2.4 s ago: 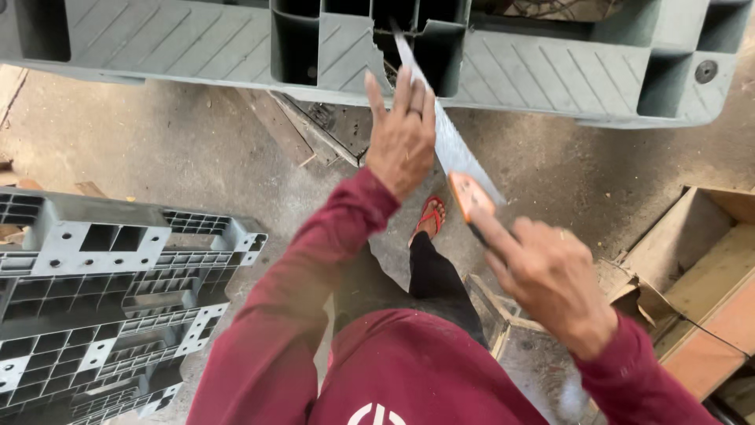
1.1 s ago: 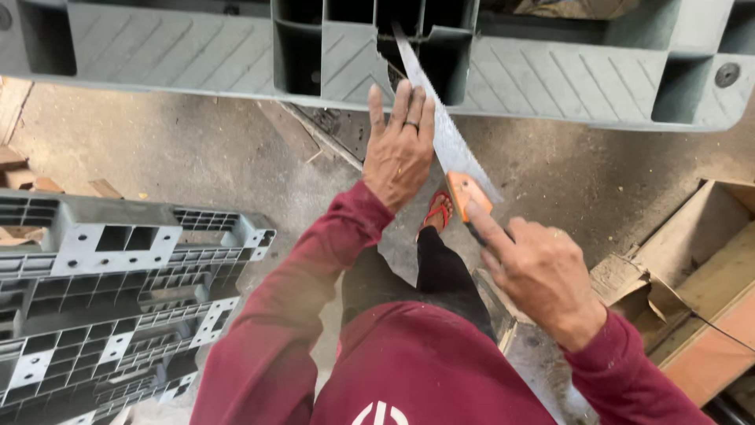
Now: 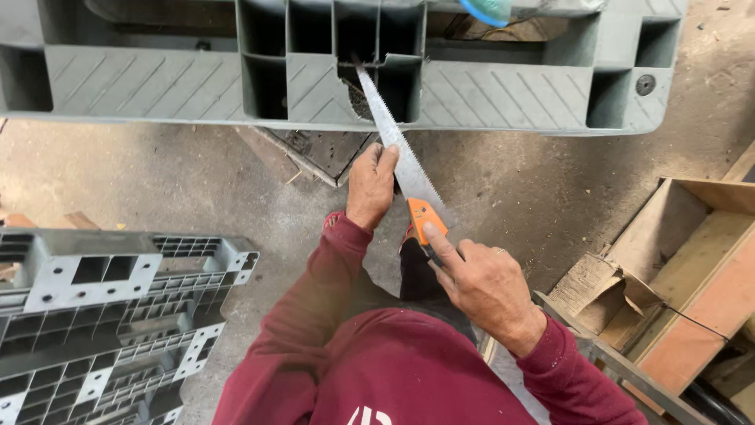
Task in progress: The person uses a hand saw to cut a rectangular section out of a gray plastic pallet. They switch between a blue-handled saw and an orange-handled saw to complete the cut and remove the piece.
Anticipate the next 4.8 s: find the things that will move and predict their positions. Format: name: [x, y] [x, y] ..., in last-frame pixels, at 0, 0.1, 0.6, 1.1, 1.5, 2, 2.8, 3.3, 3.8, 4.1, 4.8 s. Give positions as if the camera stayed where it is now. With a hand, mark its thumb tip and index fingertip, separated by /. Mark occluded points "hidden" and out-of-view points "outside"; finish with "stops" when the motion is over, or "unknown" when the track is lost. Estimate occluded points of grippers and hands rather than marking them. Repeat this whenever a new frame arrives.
orange-handled hand saw: [415, 185] [412, 186] [413, 165] [416, 156] [416, 149] [427, 170] [425, 173] [406, 148] [425, 169] [418, 166] [432, 176]
left hand: [392, 145]/[393, 165] [387, 140]/[393, 160] [392, 136]/[397, 163] [396, 134]/[402, 153] [400, 125]/[403, 139] [401, 140]/[408, 161] [387, 144]/[378, 131] [388, 139]/[371, 80] [395, 139]/[381, 97] [399, 148]/[376, 93] [395, 144]/[386, 96]
right hand: [434, 268]/[428, 224] [432, 269]/[428, 226] [428, 245]/[425, 204] [436, 247]/[432, 203] [439, 242]/[433, 203] [447, 248]/[442, 204] [456, 261]/[449, 209] [426, 228]/[422, 185] [438, 237]/[436, 194] [433, 235]/[430, 194] [438, 238]/[439, 194]

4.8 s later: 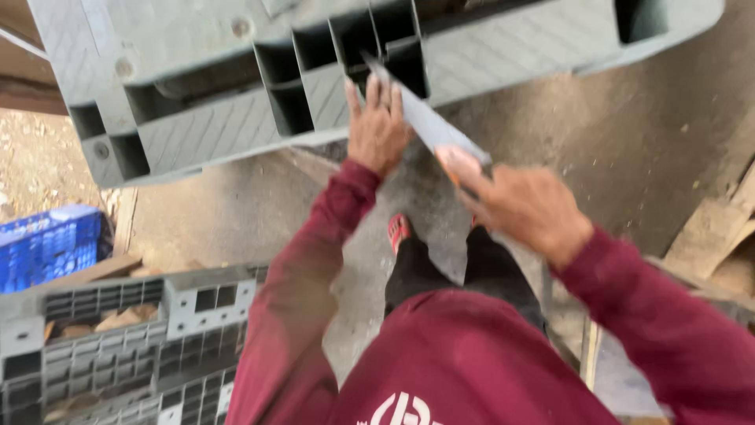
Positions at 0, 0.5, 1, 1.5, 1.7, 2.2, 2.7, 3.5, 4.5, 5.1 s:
orange-handled hand saw: [441, 137] [431, 132] [441, 137] [436, 147] [432, 134] [441, 166] [431, 194] [471, 103] outside outside
rectangular gray plastic piece: [278, 6] [278, 6] [278, 6] [278, 6] [278, 6] [278, 6] [278, 6] [278, 6] outside [347, 35]
left hand: [412, 123]/[392, 80] [413, 129]/[391, 88] [426, 130]/[402, 87] [423, 128]/[401, 88] [423, 122]/[401, 79] [428, 147]/[411, 102] [423, 164]/[414, 119] [439, 159]/[430, 117] [293, 21]/[299, 22] [325, 41]/[321, 37]
right hand: [464, 197]/[451, 152] [460, 193]/[447, 149] [473, 201]/[456, 155] [460, 197]/[449, 154] [461, 196]/[451, 151] [463, 228]/[456, 184] [451, 261]/[448, 224] [487, 198]/[502, 155] outside [379, 17]/[375, 12]

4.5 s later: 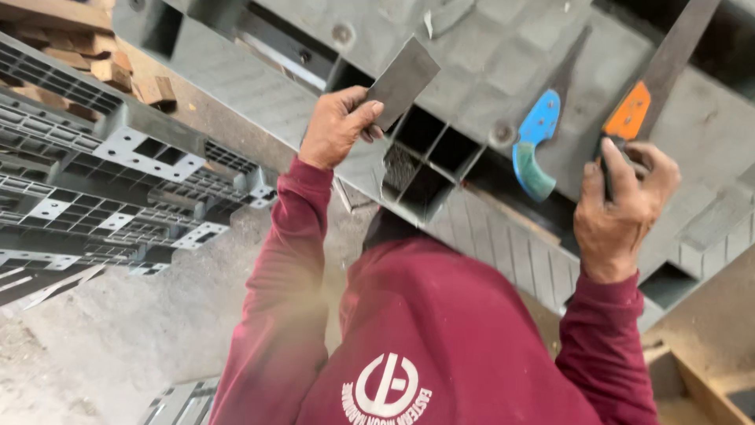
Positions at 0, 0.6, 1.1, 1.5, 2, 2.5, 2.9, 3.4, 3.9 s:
orange-handled hand saw: [646, 85] [549, 170] [549, 170] [549, 170] [549, 170] [549, 170] [549, 170] [549, 170] hidden
rectangular gray plastic piece: [401, 80] [404, 147] [388, 159] [389, 162] [417, 134] [404, 183] [409, 180] [416, 150] [439, 147]
left hand: [377, 102]/[383, 100] [389, 130]/[390, 123] [360, 159]/[373, 149] [362, 152]/[371, 143] [417, 111]/[421, 103] [383, 211]/[387, 203] [384, 200]/[396, 177] [407, 170]/[419, 151] [422, 138]/[425, 137]
right hand: [587, 170]/[602, 148] [435, 166]/[437, 157] [423, 192]/[422, 188] [402, 197]/[410, 187] [423, 164]/[429, 166] [398, 203]/[404, 196] [408, 195]/[414, 194] [402, 178]/[420, 159] [447, 159]/[458, 143]

